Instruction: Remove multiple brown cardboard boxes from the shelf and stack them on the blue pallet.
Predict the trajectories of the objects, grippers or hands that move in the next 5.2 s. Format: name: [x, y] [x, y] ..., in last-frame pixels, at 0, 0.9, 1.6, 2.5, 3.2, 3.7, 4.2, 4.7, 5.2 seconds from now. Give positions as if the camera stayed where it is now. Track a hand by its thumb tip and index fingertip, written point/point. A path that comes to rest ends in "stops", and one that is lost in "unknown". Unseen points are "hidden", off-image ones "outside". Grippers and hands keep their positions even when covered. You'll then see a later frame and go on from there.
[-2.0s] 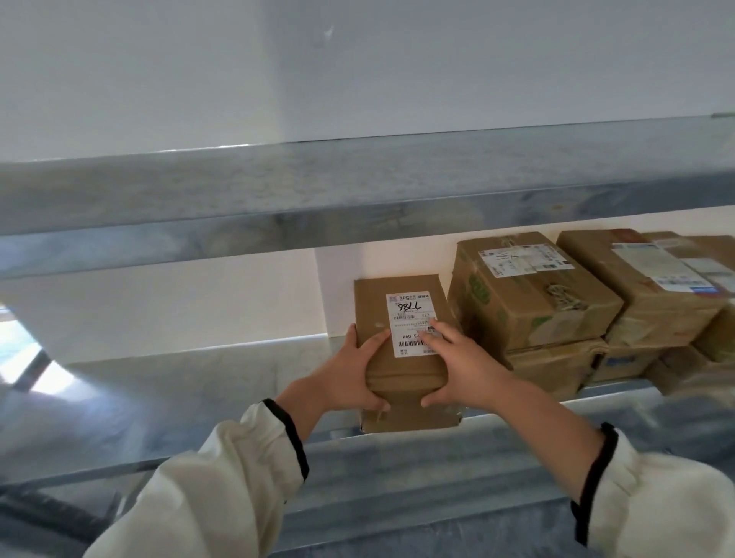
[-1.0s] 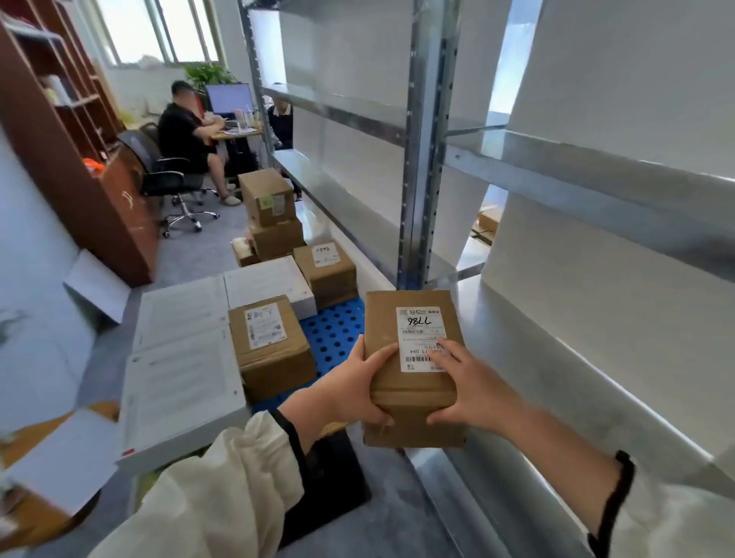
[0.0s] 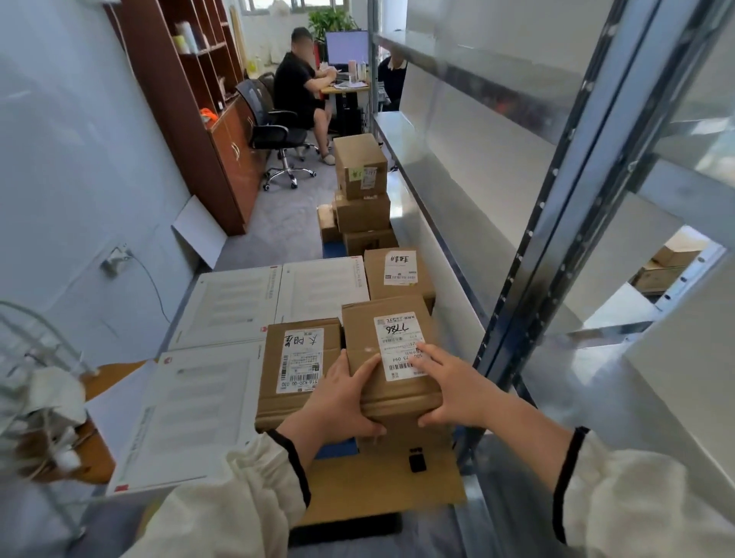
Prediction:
brown cardboard box labeled 7786: [394, 368] [391, 370] [391, 370] [403, 356] stops
small cardboard box with white string and green print: hidden hidden hidden hidden hidden hidden hidden outside [183, 401]
left hand: [387, 430]/[379, 348] [384, 428]/[375, 352] [394, 423]/[388, 342] outside unknown
right hand: [413, 421]/[407, 352] [411, 420]/[403, 355] [410, 418]/[408, 345] outside unknown

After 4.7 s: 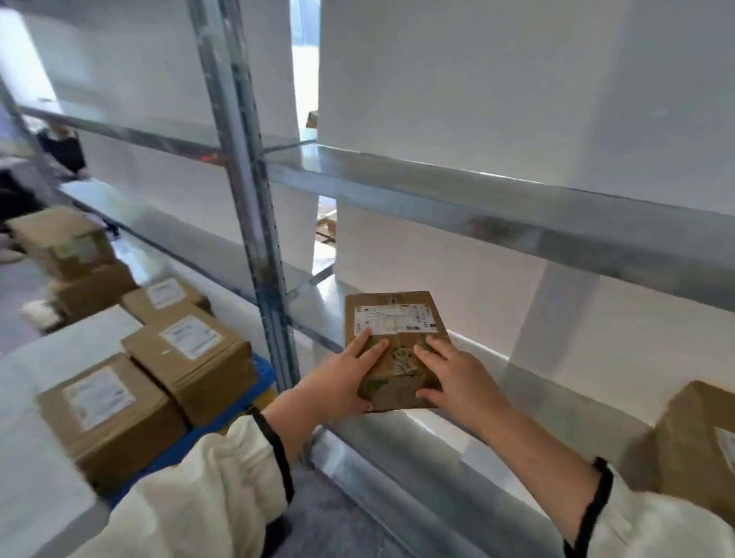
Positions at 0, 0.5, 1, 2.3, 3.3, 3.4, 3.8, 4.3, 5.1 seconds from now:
small cardboard box with white string and green print: [396, 347] outside outside outside outside stops
cardboard box with black fragile symbol: [701, 449] [701, 449] [701, 449] [701, 449] [701, 449] [701, 449] [701, 449] outside outside
left hand: [381, 398]/[389, 329] outside outside outside [63, 380]/[66, 320] [126, 368]/[132, 310] [386, 381]/[404, 319] [677, 492]/outside [728, 515]/outside
right hand: [414, 390]/[414, 337] [37, 457]/[27, 396] outside outside [90, 353]/[98, 297] [146, 347]/[156, 292] [416, 368]/[439, 308] outside outside

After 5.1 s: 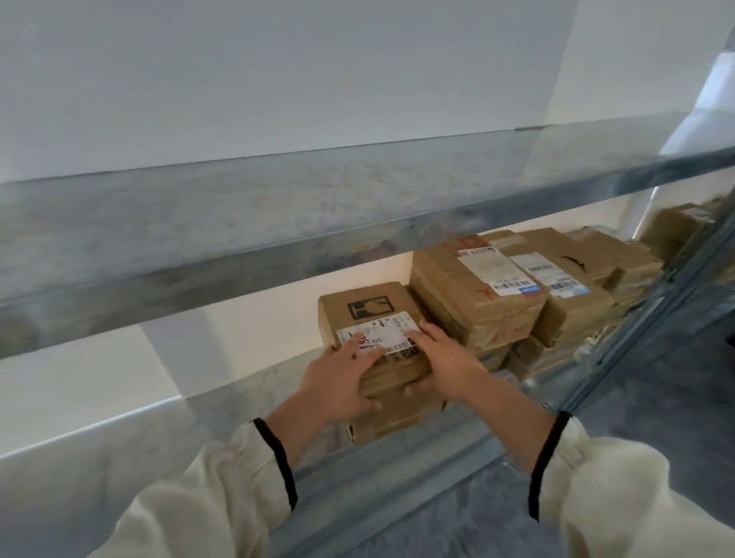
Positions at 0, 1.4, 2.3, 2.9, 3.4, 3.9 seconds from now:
right hand: [403, 389]/[406, 326] outside unknown

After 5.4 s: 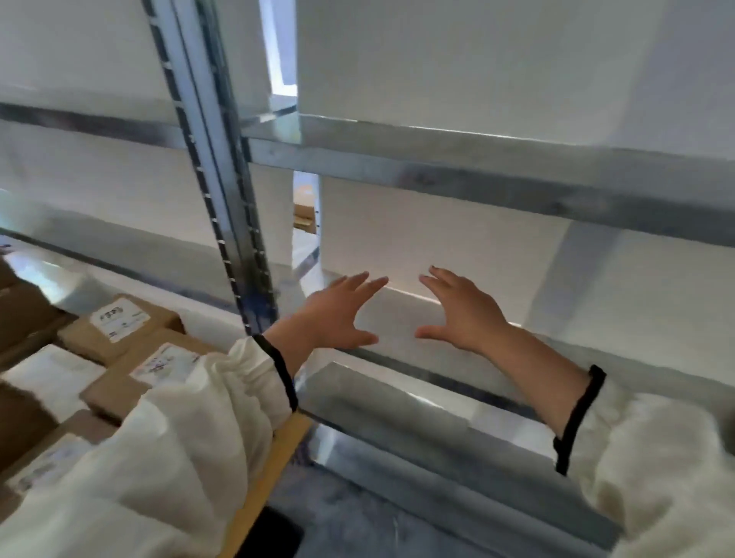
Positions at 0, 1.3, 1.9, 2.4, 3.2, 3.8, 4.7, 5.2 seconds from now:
cardboard box with red tape and blue-edged label: hidden outside outside [696, 347] [199, 413] [62, 299] [82, 297] [97, 294]
left hand: [379, 337]/[386, 272] outside outside [693, 398]/[682, 329] [219, 485]/[178, 395] [98, 342]/[46, 287] [103, 323]/[66, 283] [121, 324]/[84, 285]
right hand: [410, 332]/[418, 270] outside outside [730, 393]/[719, 338] [244, 453]/[223, 383] [117, 318]/[86, 275] [121, 306]/[98, 276] [136, 306]/[115, 279]

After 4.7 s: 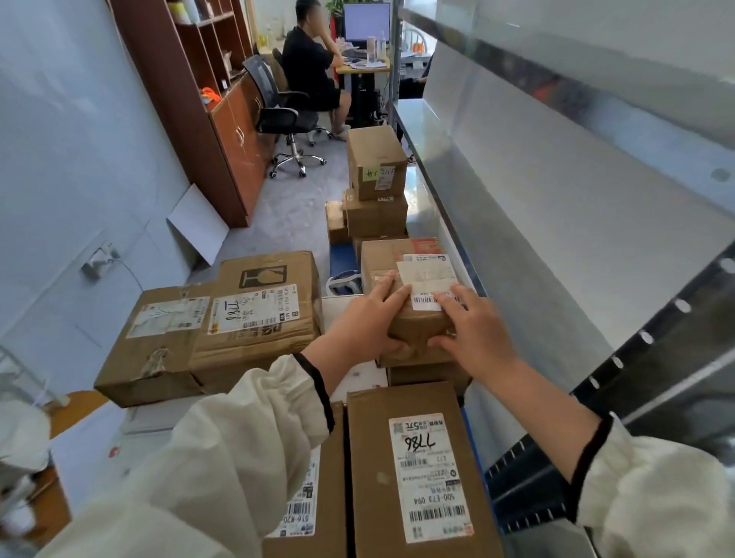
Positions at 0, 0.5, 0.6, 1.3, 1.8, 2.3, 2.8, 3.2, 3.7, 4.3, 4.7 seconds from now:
small cardboard box with white string and green print: [155, 343] [155, 343] [155, 343] [155, 343] [155, 343] [180, 339] [193, 333] [209, 335] stops
cardboard box with black fragile symbol: [258, 319] [258, 319] [258, 319] [269, 324] [323, 319] stops
cardboard box with red tape and blue-edged label: [411, 297] [424, 299] [424, 298] [436, 301] stops
left hand: [405, 342]/[409, 278] [418, 350]/[421, 286] [424, 350]/[422, 287] [256, 306]/[230, 283] [308, 305]/[284, 280] [183, 336]/[160, 293] [159, 385]/[157, 334] [176, 383]/[175, 335] [275, 409]/[274, 309] unknown
right hand: [431, 337]/[437, 288] [442, 343]/[448, 298] [437, 343]/[448, 298] [293, 364]/[287, 303] [353, 352]/[340, 308] [224, 379]/[212, 305] [211, 378]/[203, 344] [223, 386]/[220, 352] [256, 416]/[282, 331] unknown

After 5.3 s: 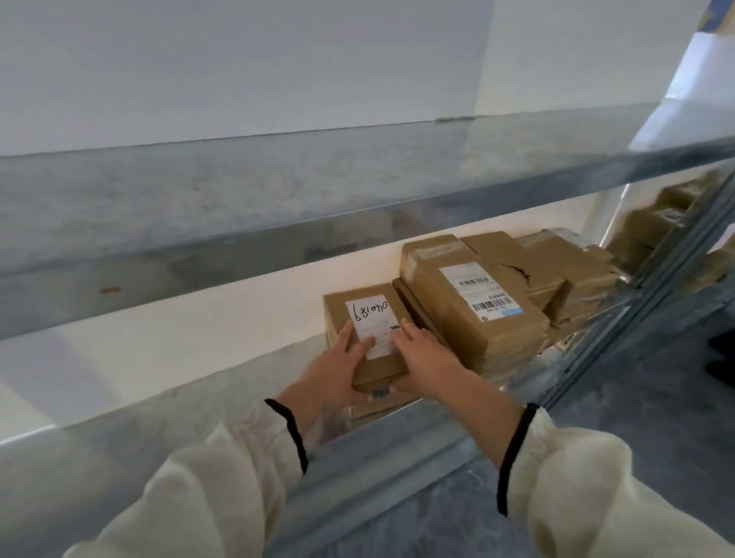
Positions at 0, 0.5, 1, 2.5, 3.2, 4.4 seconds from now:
small cardboard box labeled 040189: [372, 343] [360, 348] [94, 490] hidden hidden hidden
left hand: [371, 395]/[371, 331] [355, 401]/[349, 333] outside/[68, 472] unknown
right hand: [391, 385]/[391, 328] [376, 391]/[361, 329] [130, 552]/[88, 459] unknown

